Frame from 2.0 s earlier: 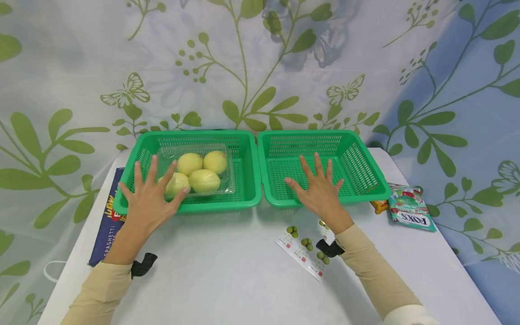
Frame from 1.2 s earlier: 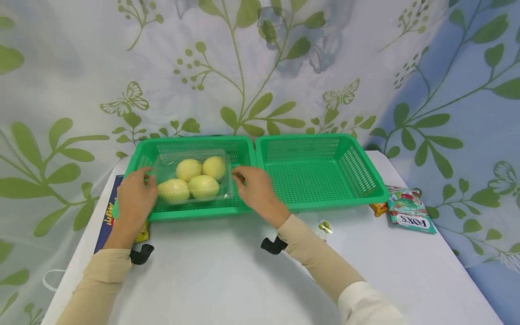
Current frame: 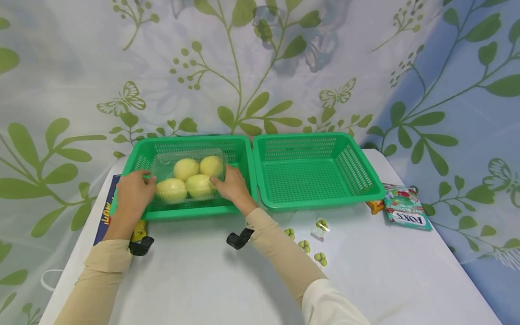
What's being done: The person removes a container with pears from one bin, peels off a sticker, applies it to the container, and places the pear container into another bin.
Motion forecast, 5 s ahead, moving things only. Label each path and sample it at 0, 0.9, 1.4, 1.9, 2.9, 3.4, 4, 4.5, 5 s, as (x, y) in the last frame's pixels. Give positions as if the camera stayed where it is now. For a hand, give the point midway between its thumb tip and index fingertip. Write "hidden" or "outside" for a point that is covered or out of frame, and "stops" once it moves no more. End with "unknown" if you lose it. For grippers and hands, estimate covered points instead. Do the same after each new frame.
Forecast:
right hand: (222, 171) (223, 171) (224, 170) (227, 167) (226, 167) (227, 165) (232, 166) (236, 164) (237, 163)

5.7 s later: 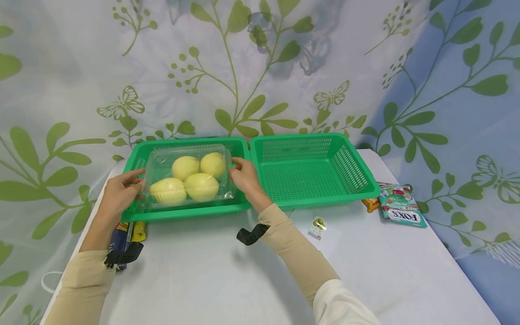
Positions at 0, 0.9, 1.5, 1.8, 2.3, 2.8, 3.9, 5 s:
clear plastic container of pears: (187, 176) (187, 174) (188, 173) (188, 173) (188, 173) (189, 176) (194, 185) (197, 200)
left hand: (147, 174) (144, 170) (145, 169) (144, 171) (144, 170) (143, 175) (143, 185) (144, 199)
right hand: (235, 163) (236, 159) (238, 158) (239, 158) (240, 158) (241, 161) (250, 167) (256, 180)

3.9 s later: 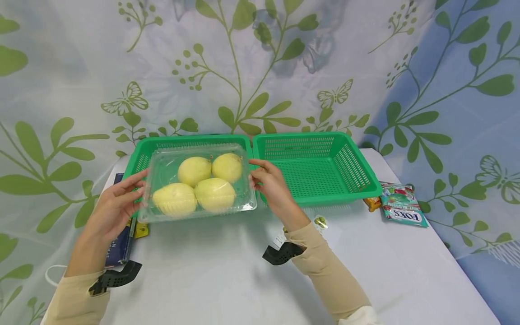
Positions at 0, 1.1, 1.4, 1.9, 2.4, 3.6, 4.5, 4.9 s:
clear plastic container of pears: (197, 181) (201, 196) (202, 200) (207, 207) (211, 216) (219, 239) (224, 253) (225, 257)
left hand: (147, 181) (148, 195) (149, 197) (153, 202) (155, 212) (162, 235) (169, 250) (176, 250)
right hand: (253, 164) (259, 177) (261, 181) (268, 187) (271, 196) (278, 221) (281, 234) (279, 239)

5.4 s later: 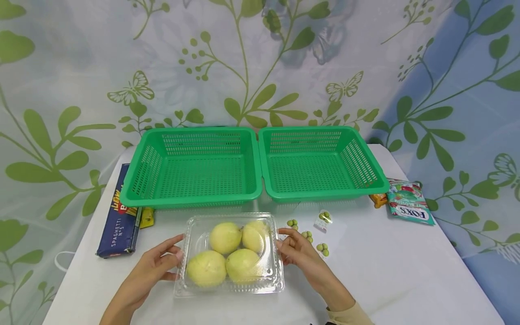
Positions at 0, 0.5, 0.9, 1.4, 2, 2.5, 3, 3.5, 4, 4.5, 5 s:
clear plastic container of pears: (229, 253) (230, 253) (231, 243) (232, 235) stops
left hand: (185, 244) (185, 246) (188, 237) (190, 230) stops
right hand: (280, 239) (280, 240) (279, 231) (279, 222) (279, 222) (282, 224) (331, 209) (330, 210) stops

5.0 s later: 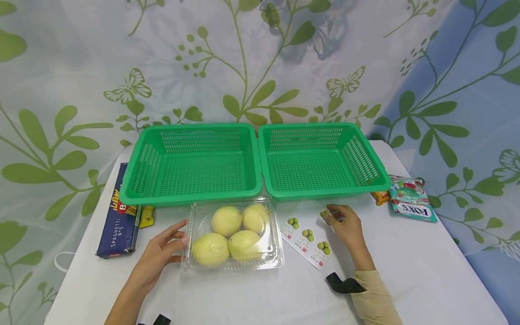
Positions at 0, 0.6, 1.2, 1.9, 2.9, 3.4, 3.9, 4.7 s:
small white sticker with pear picture: (323, 218) (322, 219) (322, 219) (323, 222) (320, 223) (314, 221) (304, 222) (268, 220)
right hand: (331, 211) (331, 211) (332, 212) (331, 213) (326, 211) (318, 208) (308, 208) (275, 206)

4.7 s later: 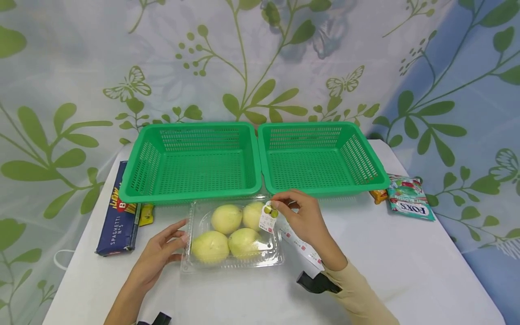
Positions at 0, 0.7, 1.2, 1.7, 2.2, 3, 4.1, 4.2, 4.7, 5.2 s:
small white sticker with pear picture: (269, 218) (238, 227) (234, 228) (234, 228) (234, 228) (233, 226) (233, 228) stops
left hand: (189, 229) (189, 228) (188, 227) (187, 226) (190, 226) (241, 255) (238, 254) (238, 254) (233, 232) (233, 228)
right hand: (275, 204) (242, 212) (237, 214) (235, 214) (234, 215) (232, 214) (234, 214) (234, 214) (235, 224) (236, 227)

